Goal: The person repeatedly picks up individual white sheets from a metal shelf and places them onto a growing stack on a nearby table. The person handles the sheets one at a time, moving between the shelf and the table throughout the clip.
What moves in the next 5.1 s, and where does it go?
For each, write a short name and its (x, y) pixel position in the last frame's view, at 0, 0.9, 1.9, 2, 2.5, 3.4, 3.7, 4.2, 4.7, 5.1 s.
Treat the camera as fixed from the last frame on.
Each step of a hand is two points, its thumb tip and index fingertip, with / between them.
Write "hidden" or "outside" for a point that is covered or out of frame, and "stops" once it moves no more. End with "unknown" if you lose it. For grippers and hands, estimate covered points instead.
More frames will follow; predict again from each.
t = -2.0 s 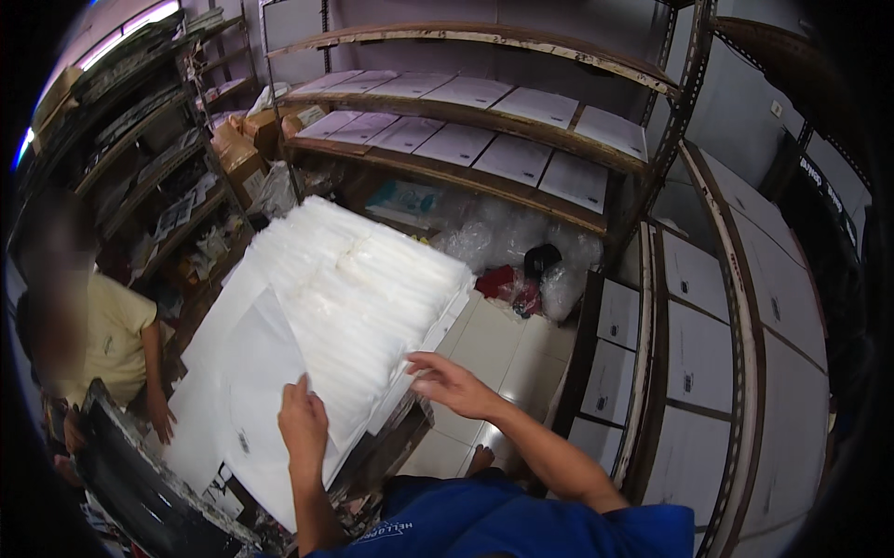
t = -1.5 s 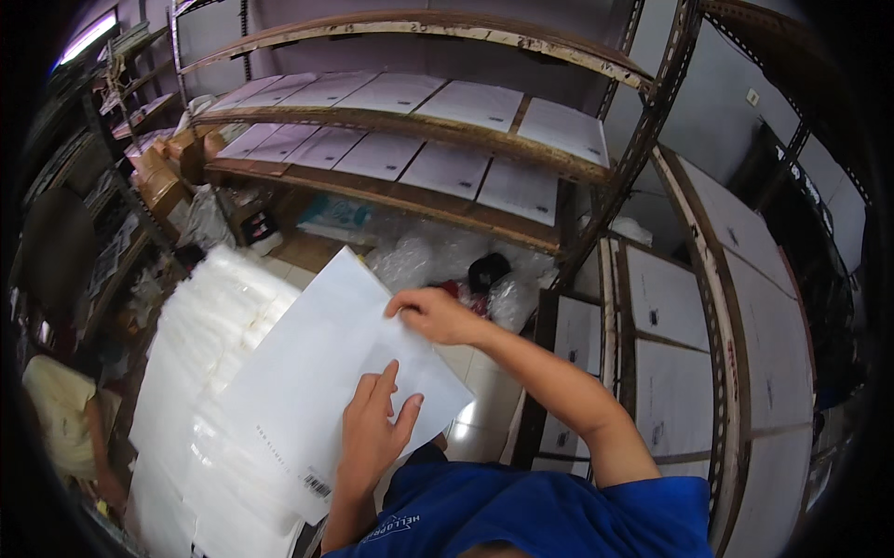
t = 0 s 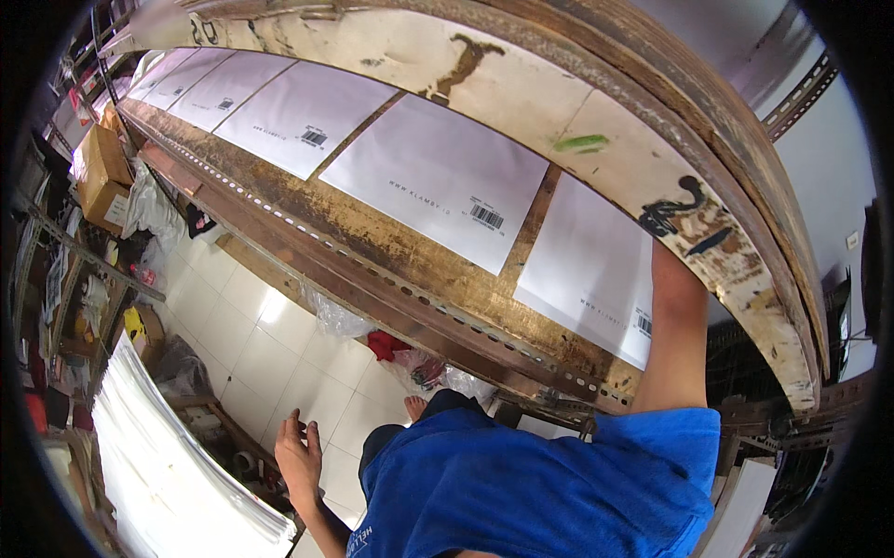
white sheet with barcode: (594, 265) (566, 251) stops
white sheet with barcode: hidden hidden (166, 552) (164, 551) (182, 476) (368, 188) (419, 169) (423, 170) (400, 156) (400, 156)
left hand: (311, 427)/(298, 414) (290, 441)/(275, 432) (153, 534)/(153, 534) (152, 534)/(153, 535) (95, 415)/(84, 399) (249, 399)/(244, 392) (278, 407)/(269, 400) (278, 407)/(269, 400) (266, 408)/(256, 403) (175, 441)/(168, 440)
right hand: (630, 179)/(630, 179) (614, 125)/(614, 121) (171, 272)/(168, 276) (169, 279)/(166, 283) (138, 474)/(126, 454) (522, 106)/(516, 105) (530, 96)/(528, 95) (521, 91)/(523, 87) (503, 78)/(510, 70) (426, 38)/(420, 34)

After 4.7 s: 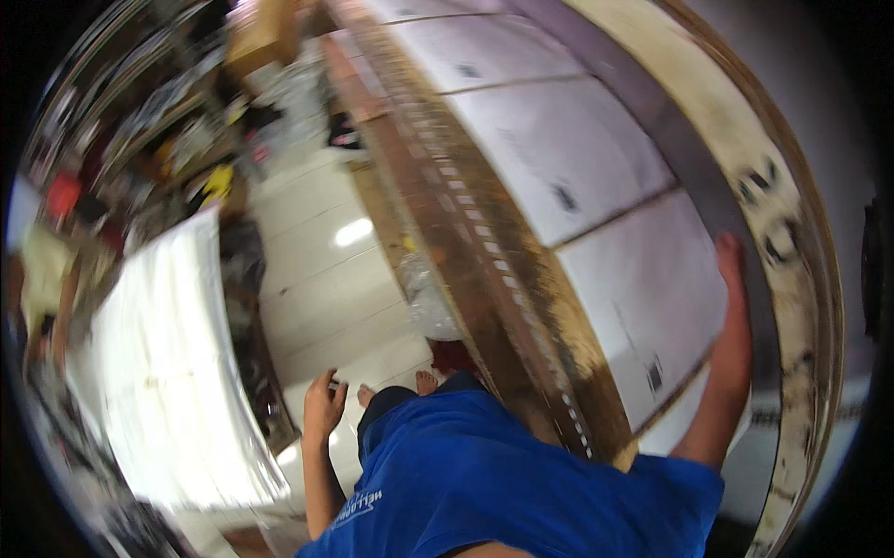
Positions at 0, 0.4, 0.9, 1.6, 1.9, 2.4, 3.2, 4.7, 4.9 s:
white sheet with barcode: hidden hidden (104, 397) (132, 312) (208, 226) (532, 179) (576, 202) hidden hidden
left hand: (342, 383)/(333, 371) (230, 372)/(220, 363) (120, 371)/(115, 367) (116, 257)/(111, 240) (188, 154)/(184, 141) (255, 254)/(258, 251) (296, 272)/(294, 270) (132, 383)/(132, 383) (123, 379)/(125, 379)
right hand: (710, 224)/(717, 219) (678, 144)/(673, 134) (374, 88)/(362, 88) (155, 283)/(151, 269) (234, 202)/(227, 199) (631, 125)/(626, 122) (662, 150)/(664, 150) (281, 67)/(275, 68) (283, 79)/(278, 82)

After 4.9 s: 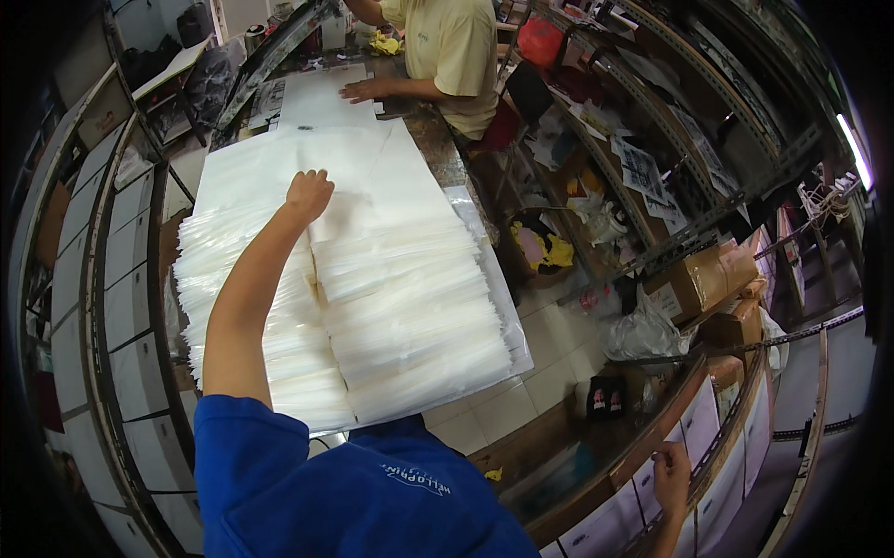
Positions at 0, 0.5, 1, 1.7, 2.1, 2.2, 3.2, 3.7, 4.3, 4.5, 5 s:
white sheet with barcode: (328, 162) (437, 269) (623, 439) outside outside outside hidden hidden hidden outside outside
white sheet with barcode: hidden hidden hidden hidden hidden hidden (362, 99) (362, 99) (362, 130) (443, 188) (664, 357)
left hand: (322, 193)/(323, 193) (531, 280)/(541, 245) (561, 321)/(572, 297) (558, 407)/(562, 392) (560, 418)/(564, 403) (562, 420)/(566, 405) (453, 272)/(445, 257) (377, 215)/(366, 184) (365, 158)/(366, 154) (506, 161)/(521, 141) (688, 263)/(689, 241)
right hand: (661, 458)/(660, 453) (493, 366)/(497, 332) (671, 502)/(676, 489) outside outside outside (748, 425)/(745, 420) (680, 370)/(676, 366) (652, 371)/(650, 366) (590, 322)/(582, 299) (698, 380)/(699, 369)

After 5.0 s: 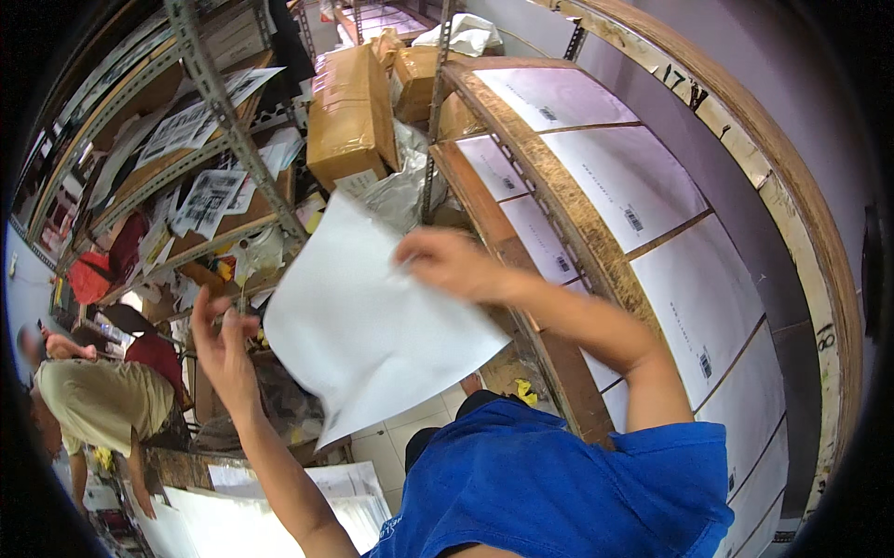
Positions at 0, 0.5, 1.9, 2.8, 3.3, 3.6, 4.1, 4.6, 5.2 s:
white sheet with barcode: (370, 321) (584, 201) (603, 171) stops
white sheet with barcode: hidden hidden hidden outside outside (183, 514) (243, 310) (457, 100) (541, 112)
left hand: (227, 311)/(207, 289) (360, 385)/(355, 381) (378, 369)/(364, 365) outside outside (215, 507)/(204, 503) (295, 347)/(280, 324) (334, 302)/(324, 295) (362, 271)/(353, 268)
right hand: (415, 269)/(399, 260) (656, 164)/(651, 161) (671, 136)/(672, 137) (335, 162)/(330, 165) (350, 182)/(345, 184) (313, 292)/(310, 291) (274, 310)/(278, 311) (545, 66)/(538, 63) (607, 95)/(602, 92)

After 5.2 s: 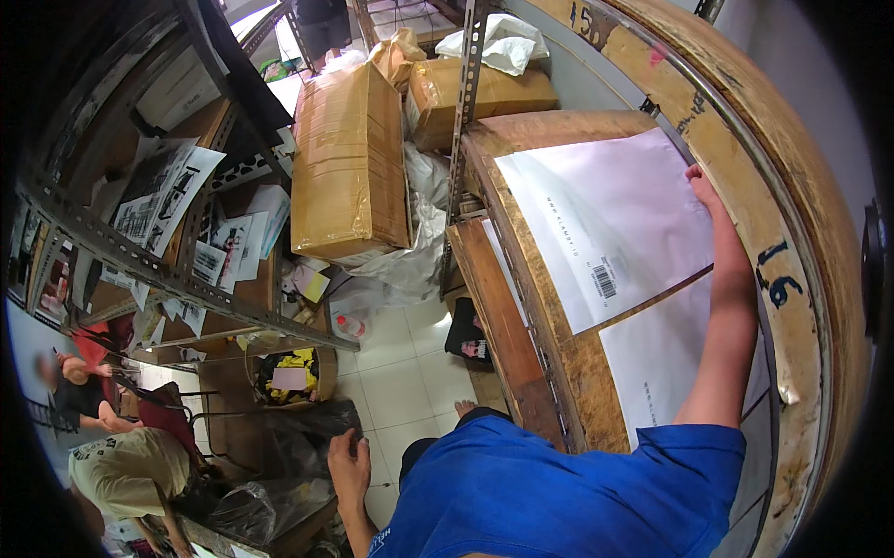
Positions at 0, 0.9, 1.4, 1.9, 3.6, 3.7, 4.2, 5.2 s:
white sheet with barcode: hidden hidden outside outside (410, 326) (491, 300) (591, 272) (547, 262)
left hand: (363, 442)/(352, 432) (367, 446)/(356, 435) (303, 530)/(295, 525) outside (342, 486)/(336, 479) (364, 477)/(359, 472) (396, 463)/(394, 464) (382, 472)/(375, 466)
right hand: (696, 181)/(691, 174) (706, 152)/(706, 148) (397, 170)/(389, 171) (284, 395)/(284, 392) (520, 297)/(511, 297) (586, 263)/(581, 262) (647, 242)/(644, 240) (475, 286)/(468, 285)

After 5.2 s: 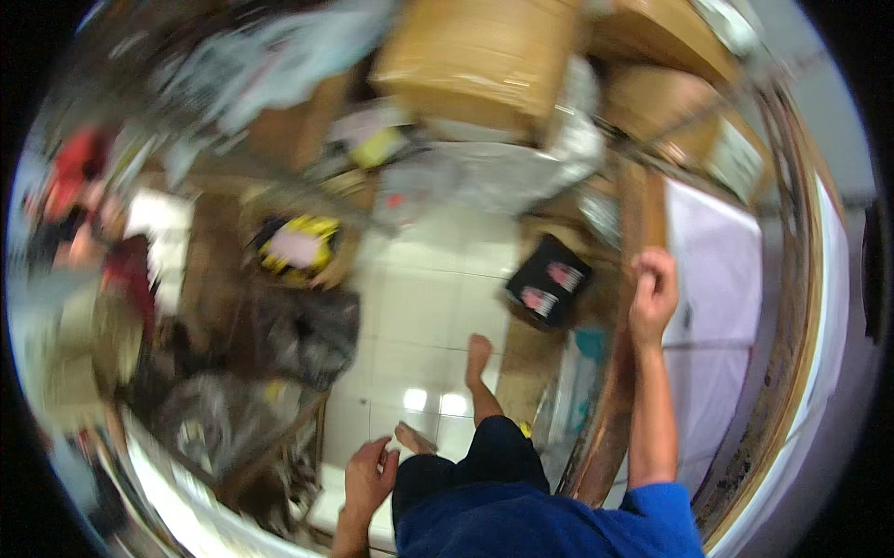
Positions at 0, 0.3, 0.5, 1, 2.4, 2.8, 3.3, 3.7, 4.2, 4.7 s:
white sheet with barcode: hidden hidden hidden hidden (168, 524) (228, 526) (530, 456) (643, 412) (681, 401) (683, 397)
left hand: (396, 454)/(389, 441) (301, 545)/(290, 536) outside outside (185, 536)/(182, 533) outside/(268, 555) outside/(391, 549) (423, 531)/(416, 518) (443, 518)/(434, 505) (447, 520)/(440, 507)
right hand: (648, 267)/(643, 261) (451, 394)/(445, 392) (393, 445)/(388, 443) (435, 435)/(436, 436) (363, 522)/(358, 512) (277, 557)/(264, 545) (650, 466)/(646, 457) (726, 403)/(725, 400) (747, 403)/(746, 399) (753, 396)/(754, 394)

